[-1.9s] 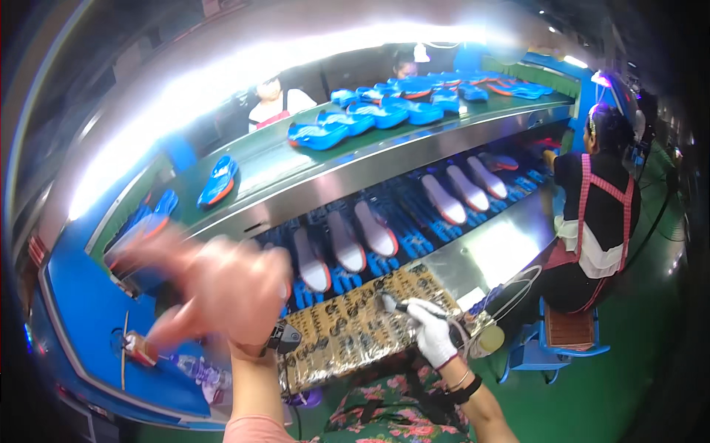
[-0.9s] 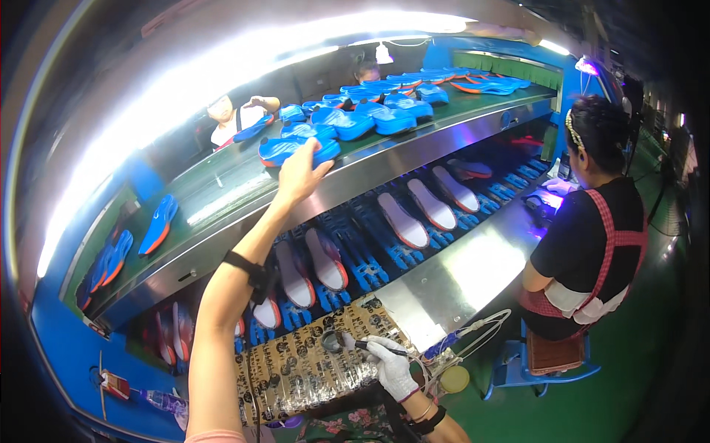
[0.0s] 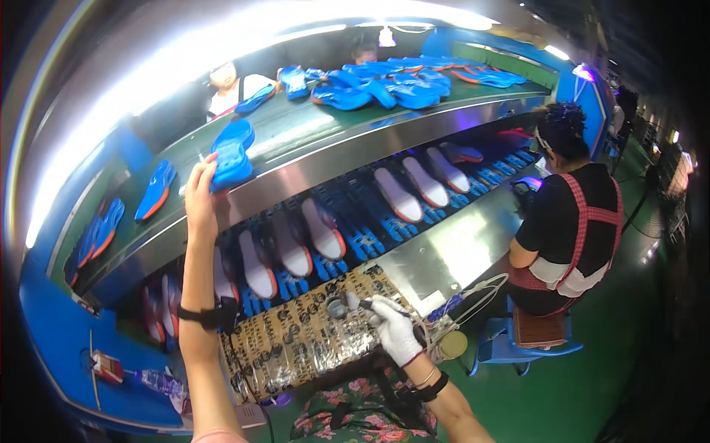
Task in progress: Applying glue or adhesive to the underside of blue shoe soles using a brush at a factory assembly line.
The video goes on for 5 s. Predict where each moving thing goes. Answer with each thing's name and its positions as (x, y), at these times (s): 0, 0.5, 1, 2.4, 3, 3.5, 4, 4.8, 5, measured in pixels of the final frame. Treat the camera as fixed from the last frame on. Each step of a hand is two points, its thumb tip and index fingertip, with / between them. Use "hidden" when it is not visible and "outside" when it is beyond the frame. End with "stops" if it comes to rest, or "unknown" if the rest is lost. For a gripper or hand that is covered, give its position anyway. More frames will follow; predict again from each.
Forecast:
glue brush: (368, 305) (360, 300) (317, 326) (300, 346) (302, 360) (315, 350) (303, 383) (308, 371) (307, 378)
blue shoe sole: (232, 154) (251, 287) (326, 352) (320, 346) (310, 337) (307, 331) (300, 315) (324, 318) (326, 328)
left hand: (211, 168)/(214, 158) (250, 302)/(262, 283) (290, 340)/(334, 333) (281, 344)/(323, 328) (268, 334)/(318, 325) (268, 320)/(328, 318) (265, 300)/(321, 301) (298, 288)/(332, 298) (307, 292)/(333, 301)
right hand: (377, 306)/(376, 298) (372, 299)/(370, 292) (328, 332)/(326, 317) (316, 368)/(303, 357) (318, 380)/(307, 371) (326, 373)/(319, 367) (321, 386)/(313, 378) (322, 385)/(314, 380) (323, 391)/(316, 384)

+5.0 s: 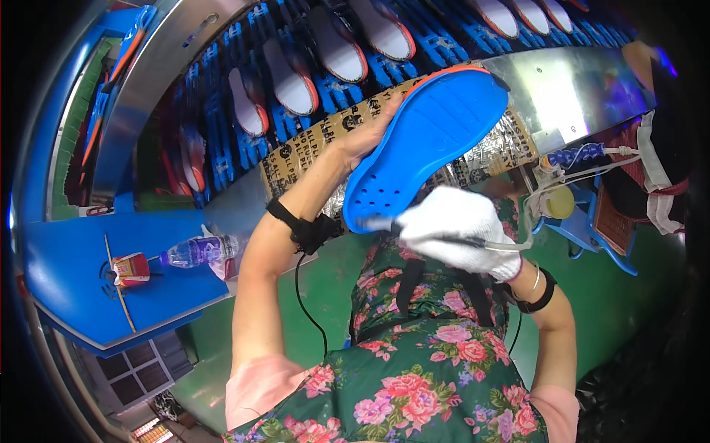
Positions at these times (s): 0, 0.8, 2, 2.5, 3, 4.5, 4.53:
glue brush: (396, 227) (436, 201) (417, 249) (425, 194) (511, 130) (447, 139) (447, 149)
blue shoe sole: (420, 144) (382, 127) (437, 167) (463, 164) (453, 186) (442, 159) (439, 158)
left hand: (394, 87)/(425, 107) (329, 118)/(404, 108) (422, 104)/(448, 126) (421, 122)/(467, 146) (414, 127)/(477, 151) (411, 178)/(453, 171) (409, 176)/(450, 169)
right hand: (417, 249)/(411, 240) (446, 206)/(444, 191) (437, 265)/(432, 256) (462, 192)/(435, 171) (540, 144)/(530, 116) (467, 186)/(461, 165) (467, 188)/(462, 168)

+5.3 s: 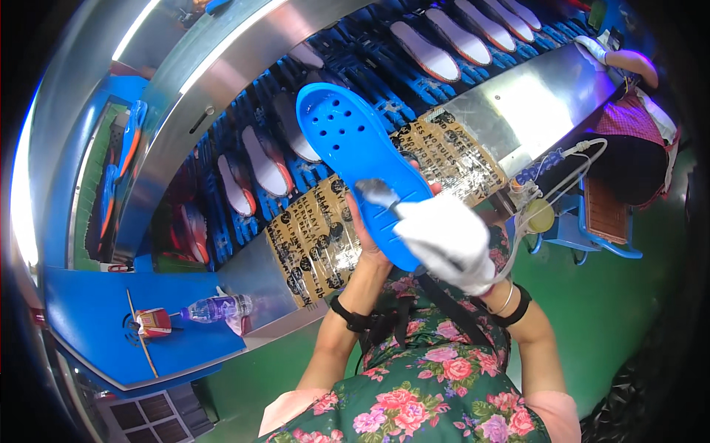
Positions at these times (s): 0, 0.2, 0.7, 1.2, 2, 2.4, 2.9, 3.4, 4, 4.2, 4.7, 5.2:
glue brush: (396, 207) (390, 245) (387, 259) (399, 222) (389, 256) (393, 204) (437, 173) (412, 200) (436, 191) (442, 186) (444, 186) (455, 188)
blue shoe sole: (366, 172) (361, 173) (364, 153) (391, 141) (406, 149) (376, 163) (199, 185) (133, 112) (148, 100) (145, 100) (136, 119) (136, 119)
blue shoe sole: hidden hidden hidden hidden hidden hidden outside outside outside outside outside (190, 25)
blue shoe sole: (132, 137) (132, 137) (132, 137) (132, 137) (132, 137) (132, 137) (132, 137) (132, 137) (121, 154) (117, 152) (114, 170) (114, 170)
left hand: (340, 194)/(401, 160) (331, 194)/(405, 161) (326, 178)/(396, 145) (329, 146)/(403, 135) (349, 148)/(407, 147) (340, 171)/(385, 158) (158, 241)/(230, 159) (133, 159)/(157, 129) (162, 112)/(115, 129) (147, 118)/(101, 135) outside (146, 61)/(152, 57)
right hand: (413, 245)/(403, 235) (410, 255)/(403, 244) (407, 270)/(400, 262) (415, 247)/(407, 239) (412, 277)/(398, 271) (414, 214)/(409, 201) (448, 184)/(447, 170) (421, 201)/(417, 188) (448, 192)/(444, 181) (451, 189)/(447, 178) (455, 191)/(453, 180) (462, 191)/(459, 180)

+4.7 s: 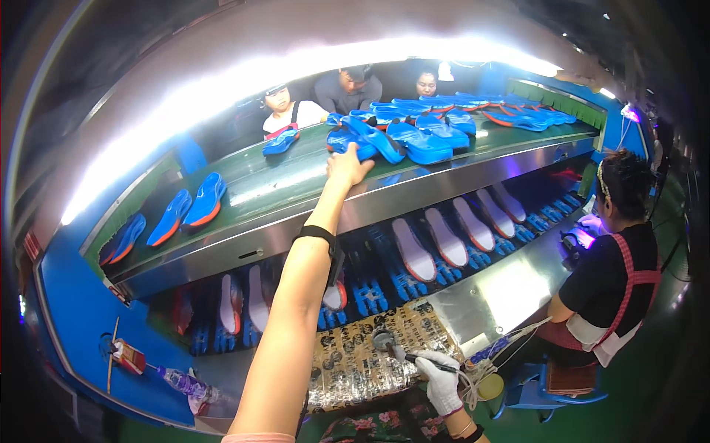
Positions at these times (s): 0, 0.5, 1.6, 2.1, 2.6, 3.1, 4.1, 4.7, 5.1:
glue brush: (412, 358) (419, 360) (376, 357) (362, 367) (369, 356) (354, 385) (360, 385) (348, 412) (364, 399)
blue shoe sole: (348, 144) (274, 170) (371, 363) (378, 376) (364, 365) (355, 350) (344, 334) (374, 352) (369, 347)
left hand: (372, 162)/(353, 144) (235, 177)/(239, 175) (341, 363)/(377, 354) (341, 362)/(383, 356) (320, 353)/(372, 342) (315, 339)/(376, 343) (301, 318)/(365, 321) (351, 310)/(393, 332) (350, 315)/(386, 333)
right hand: (419, 362)/(420, 354) (424, 363)/(424, 355) (384, 368)/(386, 356) (369, 386)/(366, 378) (376, 381)/(375, 367) (369, 401)/(363, 391) (367, 401)/(365, 391) (363, 426)/(356, 419) (375, 404)/(373, 397)

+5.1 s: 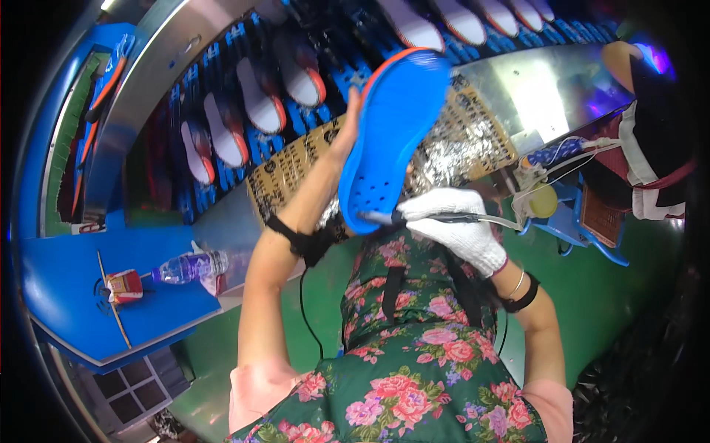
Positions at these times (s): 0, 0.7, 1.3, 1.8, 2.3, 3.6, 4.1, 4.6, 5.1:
glue brush: (399, 218) (421, 190) (439, 154) (416, 154) (398, 179) (388, 228) (392, 205) (384, 238) (423, 142)
blue shoe sole: (390, 135) (346, 240) (406, 177) (399, 173) (383, 132) (364, 104) (397, 117) (391, 117) (381, 160)
left hand: (353, 92)/(410, 114) (298, 209)/(351, 206) (358, 182)/(438, 176) (354, 181)/(409, 167) (344, 152)/(408, 120) (317, 112)/(407, 101) (347, 101)/(418, 114) (350, 110)/(412, 118) (347, 165)/(403, 158)
right hand: (415, 224)/(411, 213) (440, 195)/(433, 181) (451, 181)/(456, 157) (431, 183)/(433, 164) (410, 215)/(410, 200) (407, 243)/(405, 232) (414, 235)/(402, 224) (408, 256)/(405, 249) (429, 156)/(428, 140)

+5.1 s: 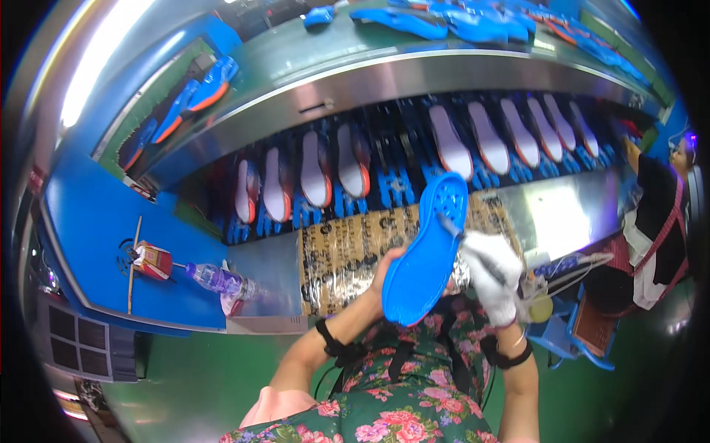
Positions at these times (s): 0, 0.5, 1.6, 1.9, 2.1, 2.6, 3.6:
glue brush: (466, 243) (464, 250) (474, 255) (475, 254) (470, 251) (470, 246) (476, 239)
blue shoe sole: (427, 250) (249, 73) hidden hidden hidden hidden hidden
blue shoe sole: (399, 22) (399, 22) (376, 27) (333, 31) (321, 31) (318, 30) (300, 30)
left hand: (403, 246)/(443, 253) (202, 91)/(279, 59) (425, 37)/(414, 21) (355, 30)/(343, 9) (333, 23)/(324, 8) (315, 15)/(305, 10) (277, 21)/(293, 18)
right hand: (467, 253)/(470, 242) (474, 257)/(475, 245) (483, 261)/(483, 253) (483, 260)/(483, 251) (479, 257)/(480, 248) (480, 251)/(480, 240) (487, 243)/(486, 234)

